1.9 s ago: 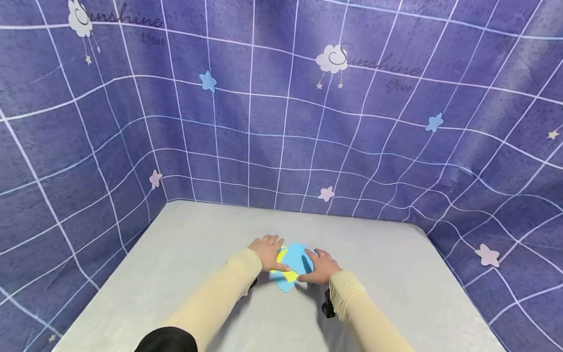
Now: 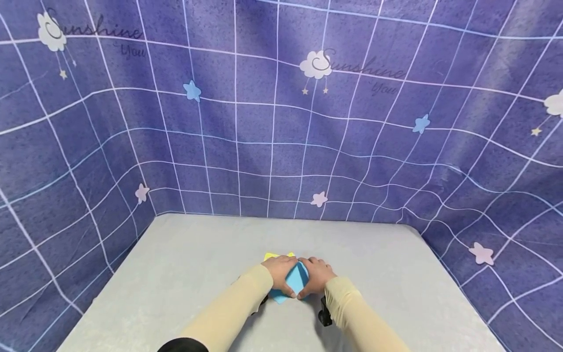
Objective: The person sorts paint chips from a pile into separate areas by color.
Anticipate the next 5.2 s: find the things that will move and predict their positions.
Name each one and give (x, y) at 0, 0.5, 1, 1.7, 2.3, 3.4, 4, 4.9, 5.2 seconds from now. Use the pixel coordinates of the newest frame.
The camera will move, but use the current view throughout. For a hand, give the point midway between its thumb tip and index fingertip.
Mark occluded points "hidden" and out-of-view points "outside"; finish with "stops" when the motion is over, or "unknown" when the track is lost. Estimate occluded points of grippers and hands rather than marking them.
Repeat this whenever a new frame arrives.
light blue paint chip: (297, 277) (298, 277) (300, 276) (316, 276) (343, 285) (359, 300) stops
light blue paint chip: hidden (294, 293) (294, 293) (294, 293) (294, 293) (294, 293) (294, 293) (286, 281) (287, 281)
left hand: (292, 278) (293, 278) (293, 274) (306, 275) (330, 283) (318, 278) (288, 275) (283, 278) (285, 282)
right hand: (292, 277) (292, 279) (296, 276) (316, 276) (342, 285) (331, 284) (294, 279) (284, 280) (284, 277)

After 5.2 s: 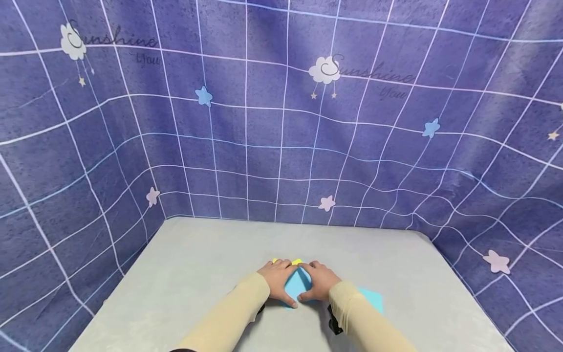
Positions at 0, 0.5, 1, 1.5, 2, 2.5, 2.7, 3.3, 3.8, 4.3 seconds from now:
light blue paint chip: (297, 285) (299, 282) (298, 281) (299, 280) (306, 281) (322, 284) (327, 286) (349, 291) (362, 300) (361, 304)
left hand: (292, 286) (294, 284) (292, 283) (289, 279) (294, 280) (309, 283) (314, 283) (335, 289) (347, 298) (330, 290)
right hand: (291, 281) (294, 283) (294, 281) (297, 279) (305, 281) (321, 284) (327, 285) (349, 291) (361, 301) (351, 297)

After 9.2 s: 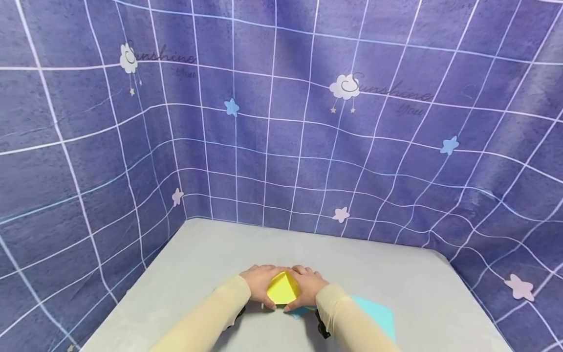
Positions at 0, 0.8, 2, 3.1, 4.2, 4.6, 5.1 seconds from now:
yellow paint chip: (282, 288) (239, 293) (232, 293) stops
light blue paint chip: (302, 309) (302, 309) (302, 309) (310, 292) (312, 295) (311, 298) (311, 301)
left hand: (277, 288) (231, 295) (277, 287) (296, 291) (298, 297) (297, 300) (293, 303)
right hand: (279, 289) (236, 293) (291, 284) (298, 292) (299, 294) (299, 299) (302, 305)

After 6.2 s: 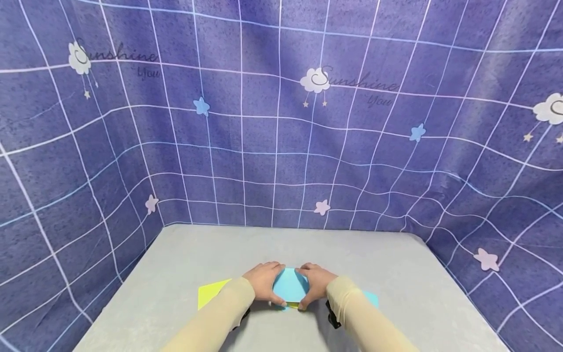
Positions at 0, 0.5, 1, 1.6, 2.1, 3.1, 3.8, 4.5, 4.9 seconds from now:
light blue paint chip: (290, 286) (303, 287) (320, 292) (347, 301) (361, 309) stops
left hand: (280, 284) (290, 283) (304, 286) (326, 293) (340, 303) (287, 287) (283, 295) stops
right hand: (291, 288) (301, 287) (314, 290) (337, 298) (351, 307) (308, 294) (294, 298) (291, 297) (288, 297)

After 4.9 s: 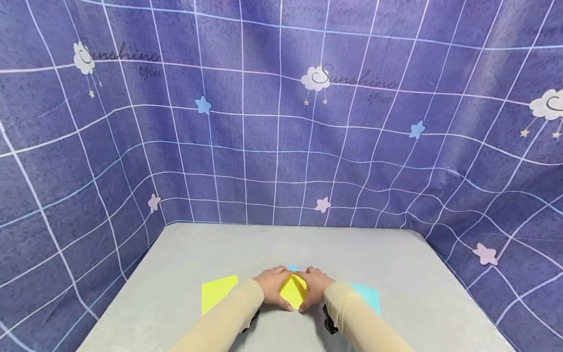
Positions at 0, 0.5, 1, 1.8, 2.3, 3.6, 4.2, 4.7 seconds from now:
yellow paint chip: (294, 290) (293, 289) (292, 286) (264, 285) (245, 289) (227, 298) stops
light blue paint chip: (293, 268) (293, 268) (293, 268) (293, 268) (293, 268) (293, 268) (293, 268) (306, 293)
left hand: (288, 293) (289, 290) (283, 287) (256, 283) (239, 286) (236, 295) (273, 291) (285, 290)
right hand: (290, 293) (289, 292) (289, 287) (264, 286) (247, 288) (257, 292) (283, 291) (289, 289)

